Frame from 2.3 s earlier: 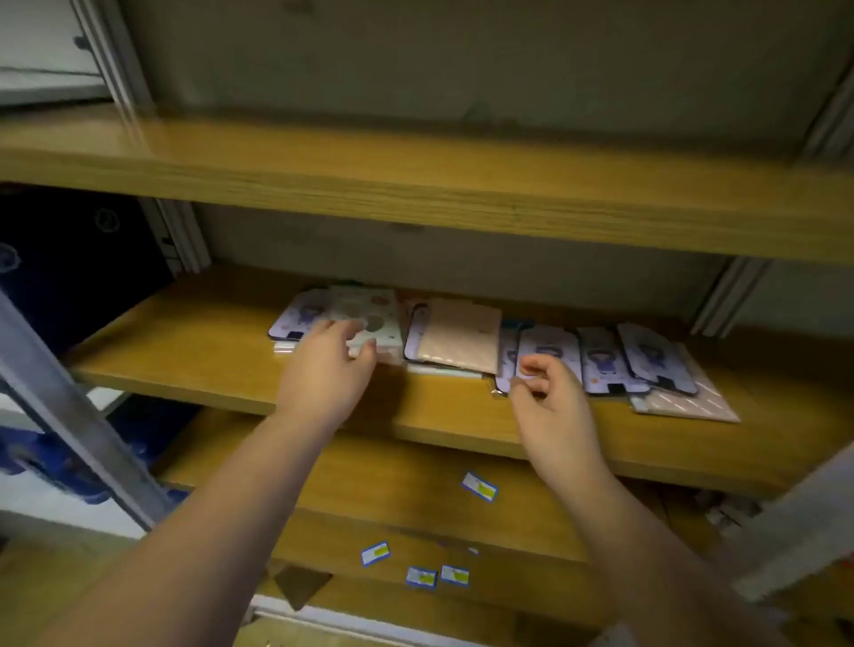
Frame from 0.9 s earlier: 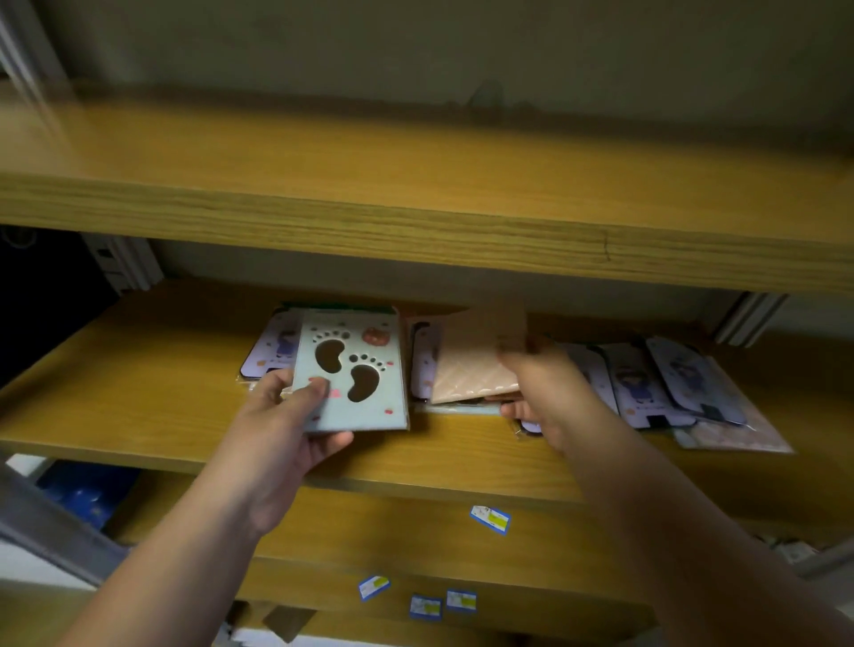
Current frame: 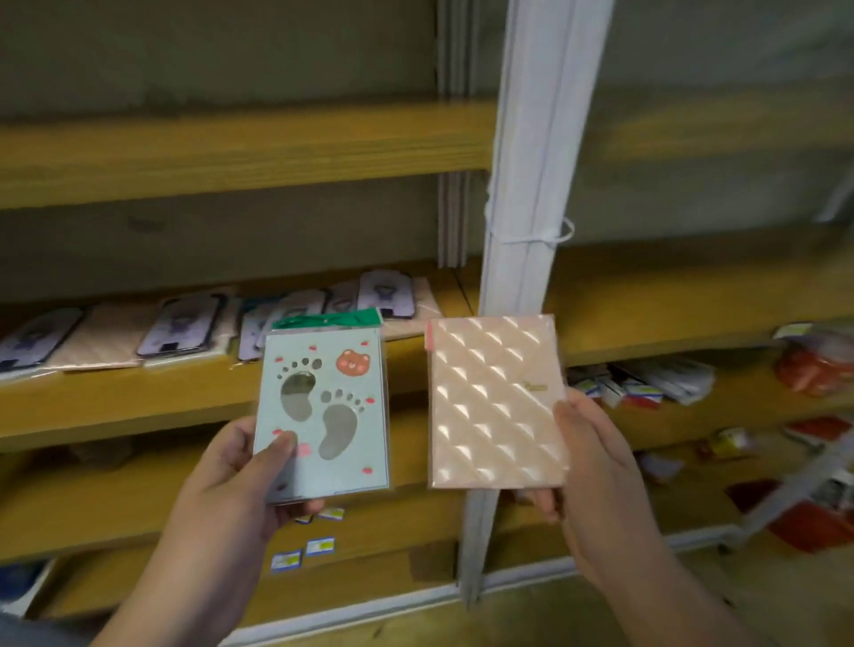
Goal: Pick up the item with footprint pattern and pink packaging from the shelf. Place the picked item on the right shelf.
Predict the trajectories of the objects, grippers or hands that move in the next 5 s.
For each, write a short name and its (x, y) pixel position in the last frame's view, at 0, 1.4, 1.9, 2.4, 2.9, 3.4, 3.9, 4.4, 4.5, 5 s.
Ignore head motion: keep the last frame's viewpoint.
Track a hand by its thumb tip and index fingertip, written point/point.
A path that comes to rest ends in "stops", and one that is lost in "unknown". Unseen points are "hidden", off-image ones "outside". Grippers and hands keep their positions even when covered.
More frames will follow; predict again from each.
green footprint-pattern packet with red bear: (324, 407) (668, 286) (645, 278) stops
pink quilted packet: (496, 402) (810, 285) (808, 269) (743, 270) (734, 274) stops
left hand: (289, 437)/(297, 431) (670, 280)/(653, 277) (642, 276)/(617, 280) (705, 297)/(691, 275) (717, 294)/(696, 274) (704, 326)/(663, 290) (601, 469)/(541, 407) (327, 561)/(256, 495) (289, 539)/(220, 484) (182, 387)/(134, 359)
right hand: (552, 400)/(528, 392) (852, 284)/(830, 279) (845, 265)/(834, 261) (767, 259)/(768, 268) (776, 263)/(775, 267) (750, 298)/(725, 271) (643, 399)/(613, 358) (437, 489)/(417, 436) (394, 471)/(379, 423) (261, 356)/(263, 325)

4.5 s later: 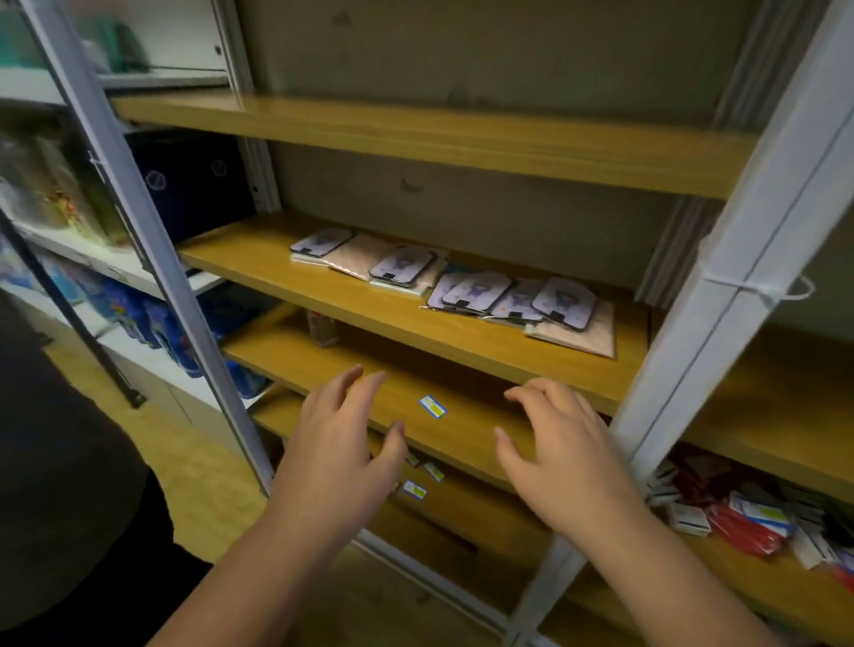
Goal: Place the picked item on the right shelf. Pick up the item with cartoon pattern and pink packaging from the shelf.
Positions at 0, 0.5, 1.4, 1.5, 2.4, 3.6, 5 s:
purple cartoon-girl packet: (402, 264) (402, 264) (388, 256) (377, 256) (337, 256) (428, 328) outside
pink quilted packet: hidden (433, 276) (433, 276) (433, 276) (417, 265) (553, 368) outside
left hand: (404, 421)/(381, 362) (385, 298)/(367, 269) (390, 247)/(386, 243) (380, 244)/(375, 242) (326, 248)/(328, 240) (407, 314)/(409, 300) outside
right hand: (496, 428)/(502, 388) (441, 302)/(452, 282) (423, 286)/(441, 276) (421, 283)/(440, 274) (397, 257)/(419, 267) (584, 386)/(568, 371) outside

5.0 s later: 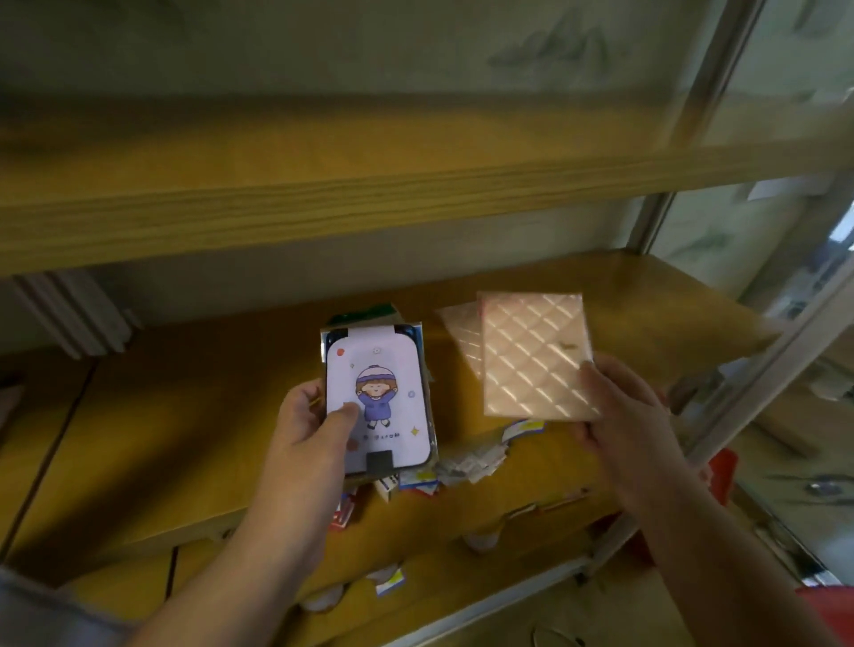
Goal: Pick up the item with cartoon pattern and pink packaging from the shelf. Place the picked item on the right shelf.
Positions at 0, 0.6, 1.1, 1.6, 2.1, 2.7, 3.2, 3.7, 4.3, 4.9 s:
purple cartoon-girl packet: (378, 398) (450, 378) (498, 356) (613, 305) (604, 306) stops
pink quilted packet: (536, 355) (485, 329) stops
left hand: (349, 397)/(341, 379) (436, 379)/(424, 359) (493, 358)/(476, 342) (614, 301)/(595, 298) (609, 324)/(593, 325) (300, 595)/(237, 512) outside unknown
right hand: (581, 363)/(561, 367) (511, 317)/(523, 327) (575, 327)/(570, 318) (728, 374)/(719, 347) (700, 372)/(685, 346) (400, 513)/(379, 429) outside outside outside outside

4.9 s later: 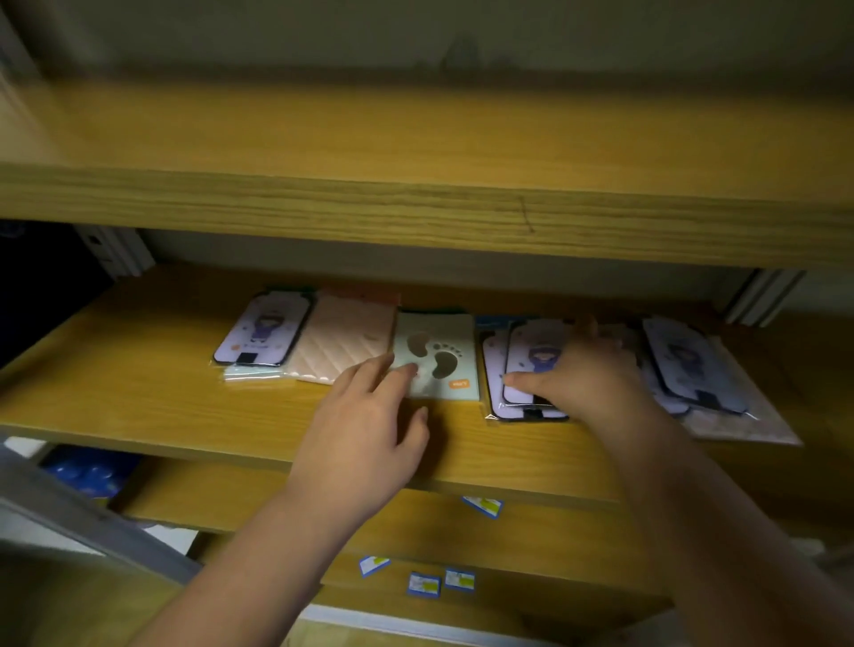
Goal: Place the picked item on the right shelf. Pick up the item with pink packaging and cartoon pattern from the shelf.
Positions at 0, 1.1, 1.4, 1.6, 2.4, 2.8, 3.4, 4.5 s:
pink quilted packet: (342, 337) (341, 337) (338, 336) (334, 345) (613, 504) outside outside outside
purple cartoon-girl packet: (539, 358) (491, 389) (502, 391) (522, 401) (839, 554) outside outside outside
left hand: (420, 410)/(409, 367) (311, 352)/(288, 350) (302, 337)/(309, 337) (290, 354)/(301, 355) (565, 568)/(583, 567) outside outside outside
right hand: (504, 377)/(583, 317) (500, 370)/(498, 355) (498, 420)/(529, 374) (554, 386)/(546, 385) outside outside outside outside

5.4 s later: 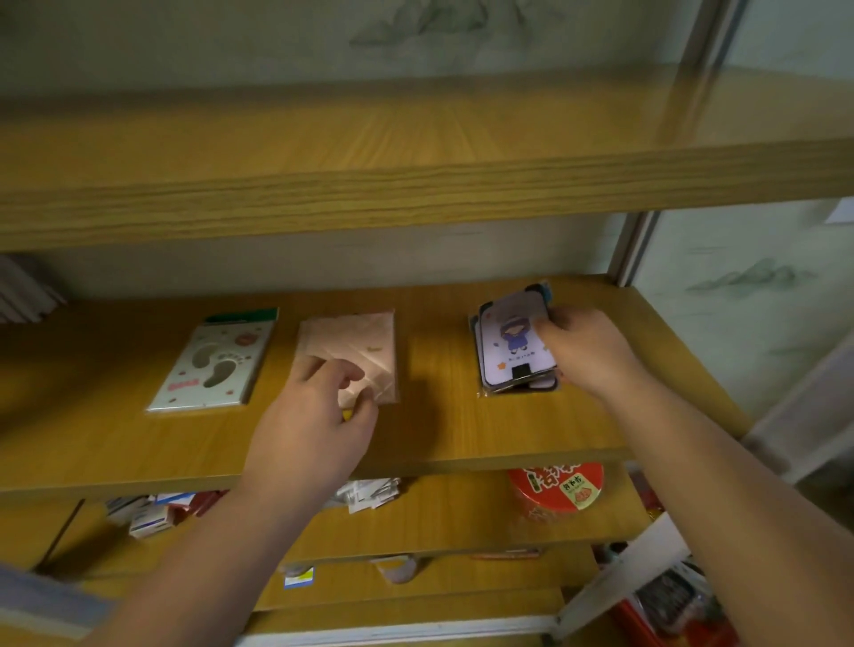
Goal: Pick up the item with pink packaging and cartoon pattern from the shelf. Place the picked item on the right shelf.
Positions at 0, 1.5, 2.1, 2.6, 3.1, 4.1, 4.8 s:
left hand: (370, 389)/(361, 371) outside outside outside outside outside outside
right hand: (537, 315)/(539, 345) outside outside outside outside outside outside

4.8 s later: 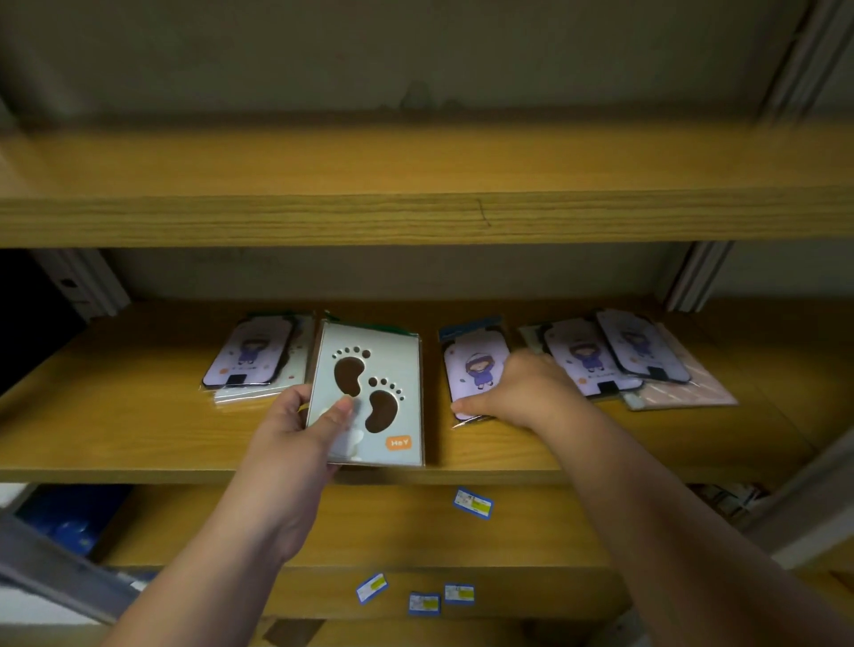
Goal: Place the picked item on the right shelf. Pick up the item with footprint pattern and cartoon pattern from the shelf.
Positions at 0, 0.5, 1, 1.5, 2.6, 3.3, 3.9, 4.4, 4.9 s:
green footprint-pattern packet with orange label: (367, 394) (393, 401) (573, 425) outside outside outside stops
purple cartoon-girl packet with blue header: (478, 368) (516, 382) (729, 425) outside outside outside outside outside outside
left hand: (349, 401)/(346, 384) (361, 398)/(360, 388) (545, 439)/(519, 412) outside outside outside outside outside outside
right hand: (449, 407)/(507, 369) (542, 371)/(537, 382) (778, 424)/(761, 425) outside outside outside outside outside outside

